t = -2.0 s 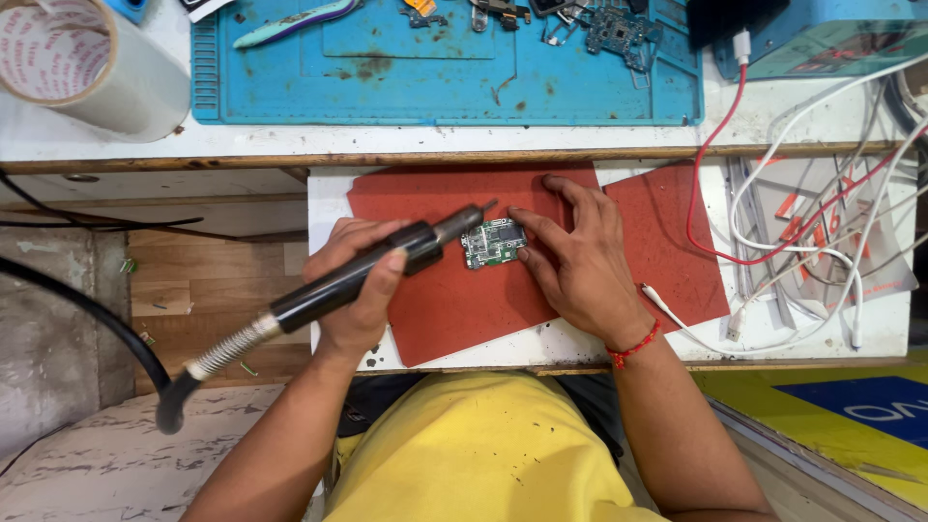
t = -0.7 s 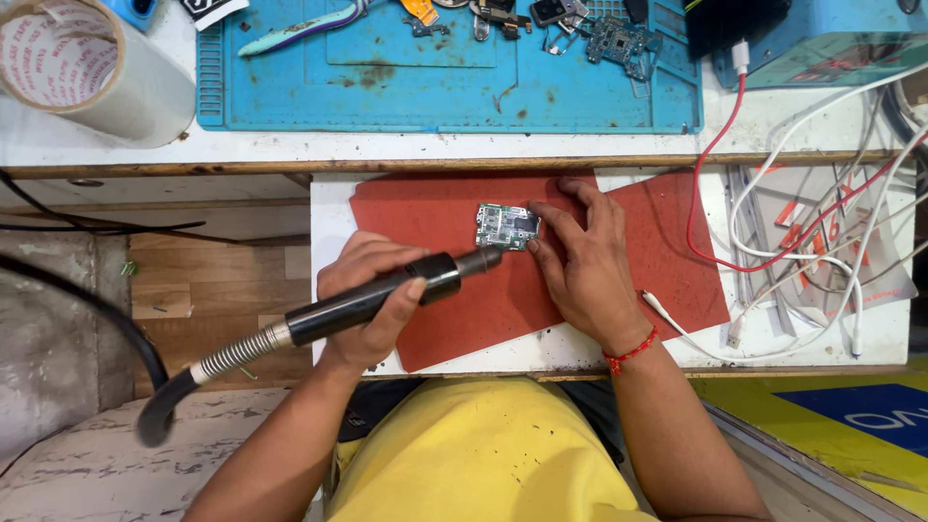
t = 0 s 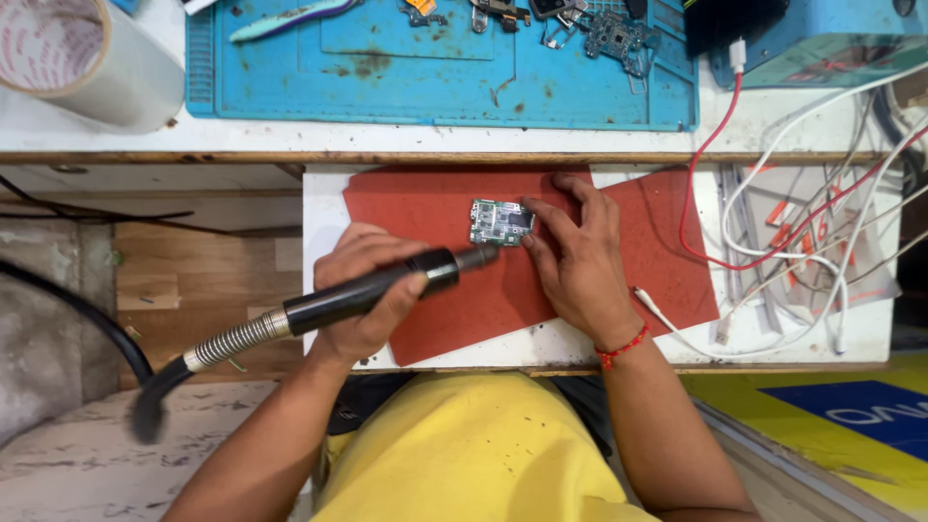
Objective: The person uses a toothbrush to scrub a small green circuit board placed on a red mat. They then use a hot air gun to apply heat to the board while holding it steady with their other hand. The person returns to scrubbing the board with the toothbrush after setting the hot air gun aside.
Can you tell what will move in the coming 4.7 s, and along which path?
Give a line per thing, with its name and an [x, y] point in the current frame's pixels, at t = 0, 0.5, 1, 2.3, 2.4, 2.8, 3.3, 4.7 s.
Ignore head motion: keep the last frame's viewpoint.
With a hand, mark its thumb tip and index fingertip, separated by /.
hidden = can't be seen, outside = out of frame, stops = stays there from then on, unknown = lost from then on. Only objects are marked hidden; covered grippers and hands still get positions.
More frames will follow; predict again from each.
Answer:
black hot air gun: [380, 289] [384, 287] [379, 291] [372, 230] [152, 177] outside outside hidden
small green circuit board: [500, 223] [501, 222] [503, 224] [489, 199] stops
left hand: [419, 274]/[412, 245] [420, 267]/[414, 242] [413, 263]/[409, 243] [287, 275]/[306, 246] [85, 253]/[108, 207] outside outside [464, 247]/[457, 178]
right hand: [527, 242]/[527, 202] [526, 240]/[526, 200] [529, 242]/[528, 202] [512, 249]/[548, 198] [547, 230]/[607, 176] [550, 272]/[587, 217] [545, 268]/[574, 215] [665, 262]/[682, 236]

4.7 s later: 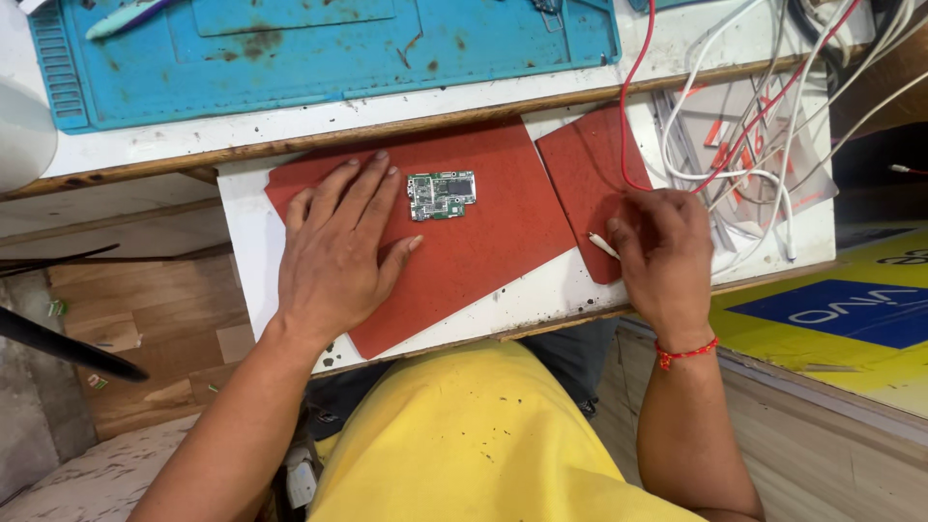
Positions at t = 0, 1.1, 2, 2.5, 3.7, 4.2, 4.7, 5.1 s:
purple and teal toothbrush: [157, 6] outside [539, 203] [477, 220] [504, 214] [476, 220] [459, 229] [453, 226]
left hand: [417, 241]/[395, 171] [180, 27]/outside [439, 247]/[419, 197] [439, 226]/[402, 150] [435, 236]/[406, 178] [439, 230]/[392, 196] [439, 242]/[393, 189] [437, 242]/[391, 190]
right hand: [619, 222]/[632, 193] [624, 254]/[648, 238] [547, 230]/[539, 183] [513, 246]/[463, 205] [529, 254]/[497, 194] [515, 265]/[465, 204] [509, 270]/[462, 219] [506, 266]/[454, 217]

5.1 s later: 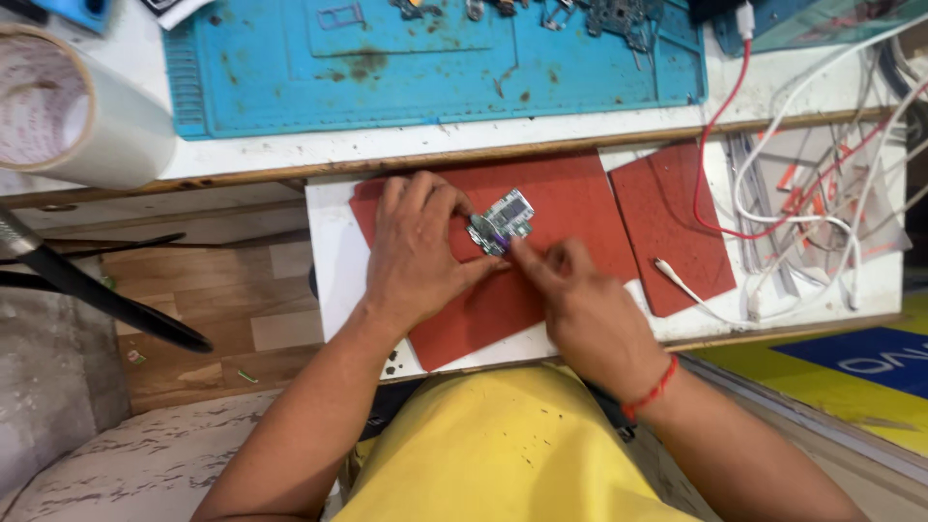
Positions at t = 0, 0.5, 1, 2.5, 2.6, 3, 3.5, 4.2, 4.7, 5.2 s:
purple and teal toothbrush: [515, 251] [524, 245] [527, 233] [534, 228] [512, 263] [518, 225] [510, 251] [512, 260] [521, 246] [550, 215]
right hand: [562, 293]/[516, 241] [564, 279]/[524, 228] [559, 267]/[527, 221] [572, 267]/[533, 214] [575, 293]/[526, 241] [554, 271]/[521, 218] [565, 288]/[512, 239] [565, 296]/[514, 245] [565, 281]/[523, 234] [576, 253]/[550, 201]

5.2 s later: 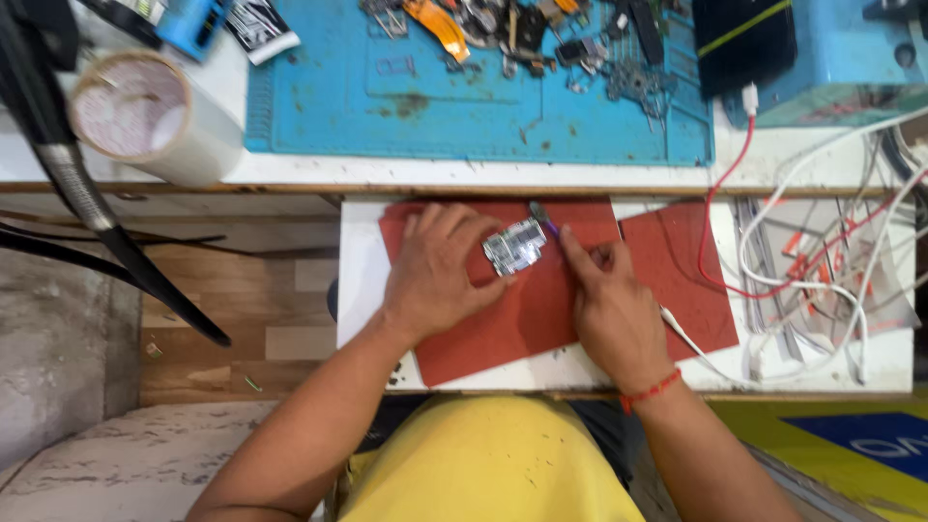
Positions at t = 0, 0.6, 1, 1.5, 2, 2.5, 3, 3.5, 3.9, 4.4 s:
purple and teal toothbrush: [566, 244] [522, 276] [542, 257] [516, 277] [535, 266] [535, 274] [556, 249] [511, 256] [539, 245] [554, 250]
right hand: [587, 281]/[566, 232] [564, 313]/[521, 265] [576, 297]/[542, 246] [560, 317]/[516, 266] [573, 309]/[534, 253] [584, 313]/[537, 258] [583, 283]/[555, 230] [550, 300]/[513, 244] [572, 287]/[540, 237] [581, 287]/[554, 235]

